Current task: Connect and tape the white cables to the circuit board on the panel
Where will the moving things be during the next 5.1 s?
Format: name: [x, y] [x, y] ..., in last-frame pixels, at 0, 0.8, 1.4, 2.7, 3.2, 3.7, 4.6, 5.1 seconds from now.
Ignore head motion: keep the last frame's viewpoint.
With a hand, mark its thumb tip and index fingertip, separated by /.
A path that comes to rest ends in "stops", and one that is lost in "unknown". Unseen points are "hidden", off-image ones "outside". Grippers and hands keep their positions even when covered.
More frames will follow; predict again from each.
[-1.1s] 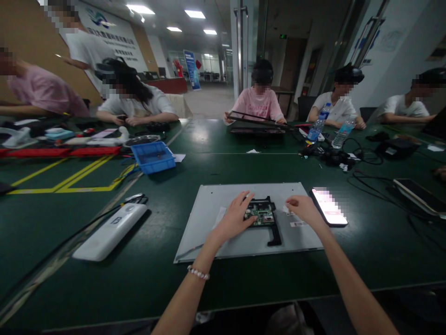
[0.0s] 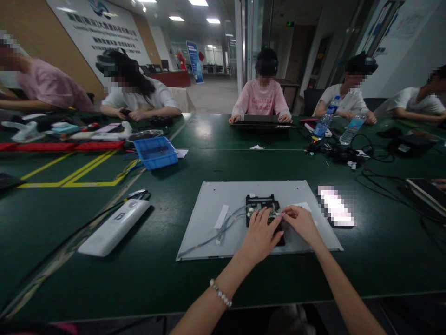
long white tape strip: [222, 216] [222, 216] [222, 216] [229, 221] [229, 216] [229, 218] [230, 220] [231, 223]
left hand: [281, 232]/[283, 217] [282, 232]/[282, 216] [221, 210]/[227, 199] [223, 213]/[227, 208] [229, 228]/[234, 219] stops
right hand: [284, 214]/[282, 214] [288, 213]/[283, 210] [291, 213]/[285, 210] [240, 248]/[229, 239] [236, 252]/[228, 244] [241, 244]/[235, 242] [240, 246]/[232, 239] [239, 249]/[232, 246]

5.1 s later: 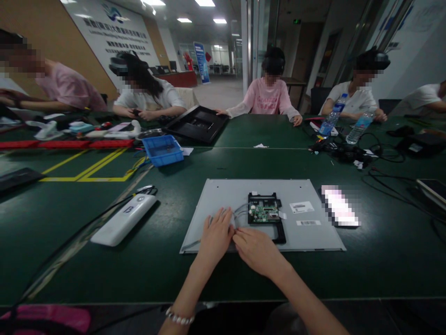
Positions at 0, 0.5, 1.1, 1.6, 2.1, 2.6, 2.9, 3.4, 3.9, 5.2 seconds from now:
long white tape strip: [232, 219] [232, 221] [230, 216] [230, 213] [222, 207] stops
short white tape piece: [282, 215] [282, 215] [284, 213] [285, 210] [294, 205] hidden hidden hidden hidden hidden
small white tape piece: [254, 194] [254, 194] [254, 194] [254, 194] [254, 194] [253, 193] [284, 191] [285, 195] [285, 193] [259, 192]
left hand: [229, 226]/[234, 212] [232, 228]/[235, 212] [232, 221]/[231, 207] [231, 228]/[239, 224] [222, 219]/[226, 217] [223, 222]/[228, 216] [228, 226]/[232, 215] [229, 227]/[234, 215] [253, 213]/[254, 198] [260, 218]/[261, 207]
right hand: [239, 244]/[233, 241] [239, 252]/[231, 243] [289, 215]/[283, 208] [290, 210]/[287, 209] [289, 202]/[287, 196] [253, 195]/[253, 189] [285, 192]/[281, 193] [295, 197]/[289, 194] [290, 197]/[286, 197] [266, 195]/[261, 191]

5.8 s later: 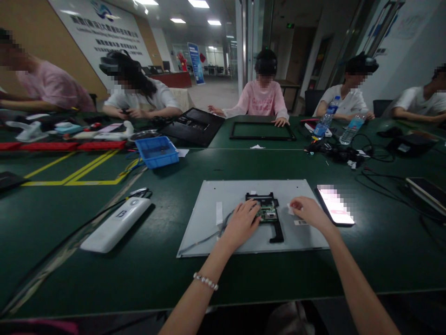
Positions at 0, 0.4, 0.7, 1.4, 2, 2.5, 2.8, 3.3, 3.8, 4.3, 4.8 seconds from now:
long white tape strip: [219, 213] [219, 213] [219, 213] [219, 213] [219, 213] [219, 213] [221, 214] [231, 220] stops
short white tape piece: [291, 209] [280, 211] [279, 213] [279, 210] [280, 211] stops
left hand: [258, 218]/[262, 208] [262, 220]/[268, 211] [267, 221]/[274, 212] [274, 223]/[280, 215] [276, 223]/[282, 213] [220, 205]/[221, 194] [220, 206]/[223, 202] [225, 205]/[227, 205] [227, 212]/[231, 202] [227, 217]/[232, 213] [229, 225]/[234, 213]
right hand: [294, 210]/[290, 208] [286, 210]/[282, 209] [284, 212]/[280, 212] [282, 212]/[278, 210] [284, 211]/[280, 210] [286, 211]/[281, 210] [286, 212]/[281, 211] [280, 210]/[272, 207] [239, 237]/[232, 233] [238, 240]/[229, 235] [233, 251]/[228, 236]

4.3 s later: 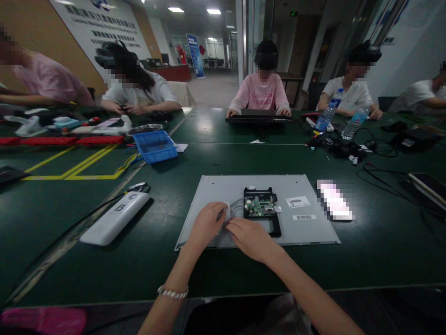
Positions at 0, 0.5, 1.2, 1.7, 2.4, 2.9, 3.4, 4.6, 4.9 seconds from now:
long white tape strip: [228, 212] [228, 213] [228, 217] [228, 217] [231, 212] [230, 212] [230, 212] [215, 204] [215, 204]
short white tape piece: [277, 209] [277, 209] [277, 209] hidden hidden hidden [279, 208] [285, 204] [286, 204]
left hand: [224, 212]/[229, 208] [226, 219]/[231, 208] [230, 225]/[232, 207] [233, 226]/[231, 205] [225, 210]/[231, 208] [229, 215]/[232, 206] [226, 213]/[227, 198] [252, 186]/[250, 181] [251, 187]/[251, 183]
right hand: [235, 235]/[225, 230] [229, 245]/[224, 231] [238, 246]/[231, 234] [262, 218]/[258, 202] [262, 217]/[259, 202] [271, 207]/[268, 195] [282, 212]/[279, 206] [289, 203]/[287, 201] [290, 202]/[287, 200]

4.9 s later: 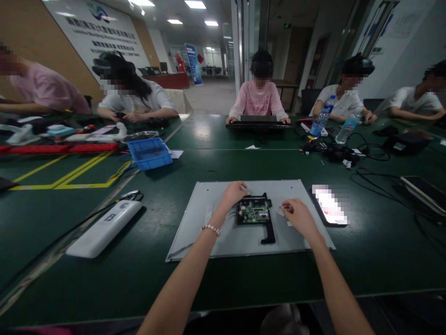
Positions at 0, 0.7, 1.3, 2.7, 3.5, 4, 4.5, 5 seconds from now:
small white tape piece: [246, 190] hidden hidden hidden [271, 196] stops
left hand: [246, 194]/[246, 190] [242, 189]/[246, 187] [250, 215]/[250, 192] [243, 227]/[244, 192] stops
right hand: [285, 209]/[282, 206] [285, 207]/[282, 205] [281, 213]/[278, 210] [245, 194]/[245, 192] [277, 199]/[274, 198] [278, 202]/[274, 198] [278, 197]/[276, 199] [283, 206]/[278, 201]

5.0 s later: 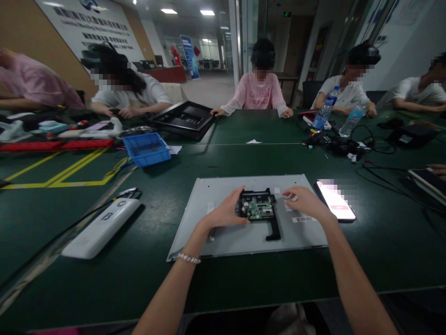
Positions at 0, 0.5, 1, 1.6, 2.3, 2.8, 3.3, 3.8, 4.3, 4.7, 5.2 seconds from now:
short white tape piece: [289, 204] [289, 204] [289, 204] [289, 204] [289, 204] [289, 204] [288, 203] [277, 208] [275, 210] [276, 209] [278, 208]
small white tape piece: [277, 191] [277, 191] [276, 189] [246, 189] [246, 190] [248, 189] [248, 189] [248, 189] [248, 189] [248, 189] hidden
right hand: [288, 202]/[283, 197] [290, 197]/[288, 195] [280, 193]/[277, 193] [253, 188]/[251, 189] [251, 193]/[249, 193] [288, 199]/[282, 194] [290, 200]/[288, 200] [281, 207]/[279, 205] [277, 210]/[276, 207] [279, 211]/[276, 210] [281, 207]/[278, 203]

